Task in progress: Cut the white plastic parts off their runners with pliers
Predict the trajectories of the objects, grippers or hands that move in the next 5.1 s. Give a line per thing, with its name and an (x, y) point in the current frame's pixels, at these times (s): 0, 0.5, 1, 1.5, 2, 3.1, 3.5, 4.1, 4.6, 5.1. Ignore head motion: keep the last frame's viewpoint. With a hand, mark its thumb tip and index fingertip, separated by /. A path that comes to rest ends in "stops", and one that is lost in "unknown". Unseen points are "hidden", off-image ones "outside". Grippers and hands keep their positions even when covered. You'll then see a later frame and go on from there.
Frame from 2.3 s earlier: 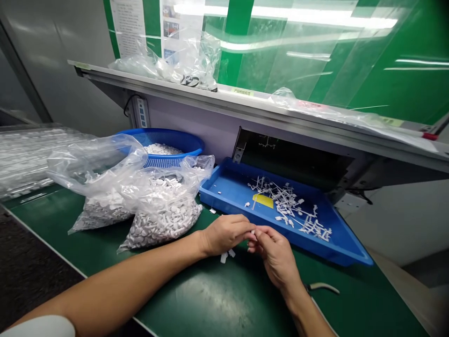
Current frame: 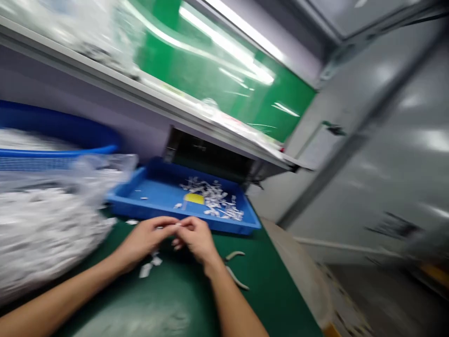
right hand: (174, 226)/(177, 228) (171, 225)/(170, 233) (180, 228)/(178, 229) (179, 226)/(180, 226) (178, 227)/(177, 229) (182, 223)/(180, 226) (182, 224)/(181, 225) (180, 229)/(178, 226) (181, 232)/(175, 226) (180, 224)/(177, 224)

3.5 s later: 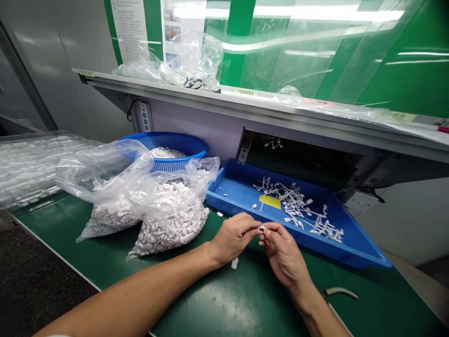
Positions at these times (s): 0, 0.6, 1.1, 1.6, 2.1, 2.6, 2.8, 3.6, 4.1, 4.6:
small white plastic part: (262, 227) (261, 229) (260, 232) (262, 229) (257, 230) (242, 215) (235, 219) hidden hidden hidden
small white plastic part: hidden hidden (234, 263) (234, 263) (234, 263) (234, 263) (234, 261) (262, 234) (263, 231) (263, 229)
left hand: (261, 230)/(265, 227) (261, 231)/(260, 238) (259, 233)/(256, 238) (262, 223)/(259, 227) (262, 223)/(254, 228) (246, 211)/(244, 217) (240, 210)/(241, 212) (266, 230)/(259, 237) stops
right hand: (266, 229)/(264, 229) (264, 234)/(260, 229) (265, 237)/(258, 229) (265, 228)/(258, 227) (262, 231)/(260, 232) (251, 237)/(250, 235) (235, 264)/(231, 260) (264, 230)/(257, 226) (266, 236)/(257, 230) (266, 232)/(261, 230)

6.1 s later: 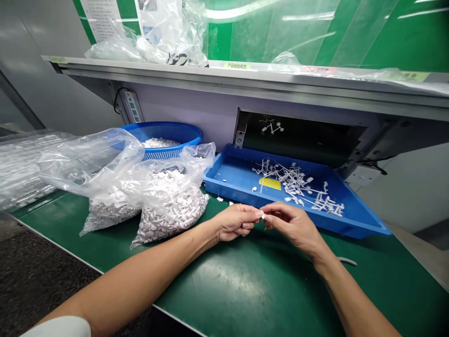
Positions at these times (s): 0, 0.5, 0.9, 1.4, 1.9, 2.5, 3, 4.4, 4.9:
small white plastic part: (262, 215) (209, 189) hidden hidden hidden hidden hidden hidden hidden
small white plastic part: hidden hidden hidden (250, 222) (254, 211) (253, 215) (252, 217) (251, 211) (246, 219)
left hand: (265, 214)/(261, 218) (222, 173)/(216, 179) (110, 144)/(104, 144) (249, 223)/(256, 217) (249, 218)/(256, 211) (248, 222)/(255, 221) (249, 223)/(257, 219) (252, 210)/(250, 217) (251, 211)/(248, 222)
right hand: (265, 216)/(261, 212) (260, 216)/(258, 213) (248, 220)/(244, 219) (253, 218)/(250, 224) (256, 211)/(254, 214) (257, 214)/(252, 214) (253, 216)/(248, 216) (254, 215)/(251, 215) (252, 218)/(250, 219)

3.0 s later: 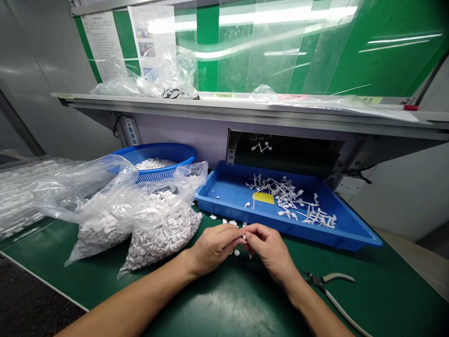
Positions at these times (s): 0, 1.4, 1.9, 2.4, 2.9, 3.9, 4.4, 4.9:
small white plastic part: hidden hidden hidden (234, 242) (241, 227) (242, 235) (245, 232) (243, 231)
left hand: (241, 242)/(248, 237) (243, 228)/(243, 236) (241, 230)/(240, 241) (227, 215)/(226, 219) (244, 231)/(246, 230) (244, 233)/(248, 239) (246, 236)/(251, 229) (242, 231)/(247, 230)

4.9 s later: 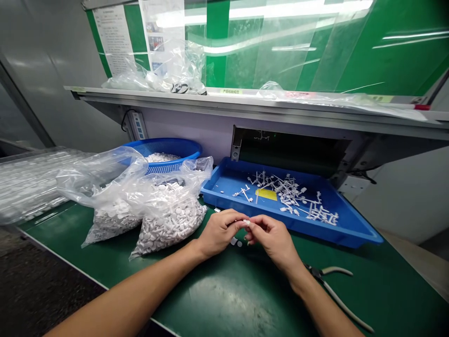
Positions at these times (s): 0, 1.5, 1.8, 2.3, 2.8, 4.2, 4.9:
small white plastic part: (246, 223) (224, 214) hidden hidden hidden hidden hidden
small white plastic part: hidden (232, 242) (244, 220) (248, 224) (247, 224) stops
left hand: (246, 223)/(250, 221) (229, 208)/(228, 210) (242, 216)/(244, 216) (241, 231)/(251, 225) (240, 232)/(248, 226) (247, 225)/(246, 225) (244, 223)/(243, 229)
right hand: (250, 223)/(248, 225) (232, 245)/(232, 242) (245, 225)/(243, 230) (251, 224)/(245, 221) (250, 224)/(244, 222) (248, 225)/(242, 227) (250, 228)/(250, 238)

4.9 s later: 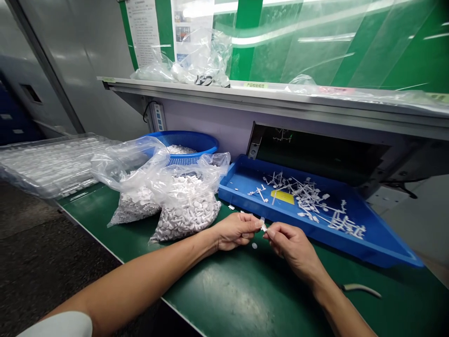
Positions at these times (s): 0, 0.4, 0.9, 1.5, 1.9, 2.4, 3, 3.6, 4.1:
small white plastic part: hidden hidden hidden (243, 230) (269, 224) (267, 229) stops
left hand: (265, 224)/(261, 230) (263, 220)/(258, 226) (239, 201)/(242, 204) (252, 203)/(255, 210) (274, 229)/(276, 230) (262, 235)/(273, 230) (263, 231)/(272, 225) (268, 228)/(267, 226) (266, 225)/(264, 227)
right hand: (268, 230)/(267, 240) (268, 229)/(268, 238) (237, 240)/(231, 241) (246, 234)/(244, 233) (274, 220)/(270, 213) (268, 225)/(263, 225) (268, 225)/(260, 223) (267, 228)/(262, 225) (272, 228)/(264, 221)

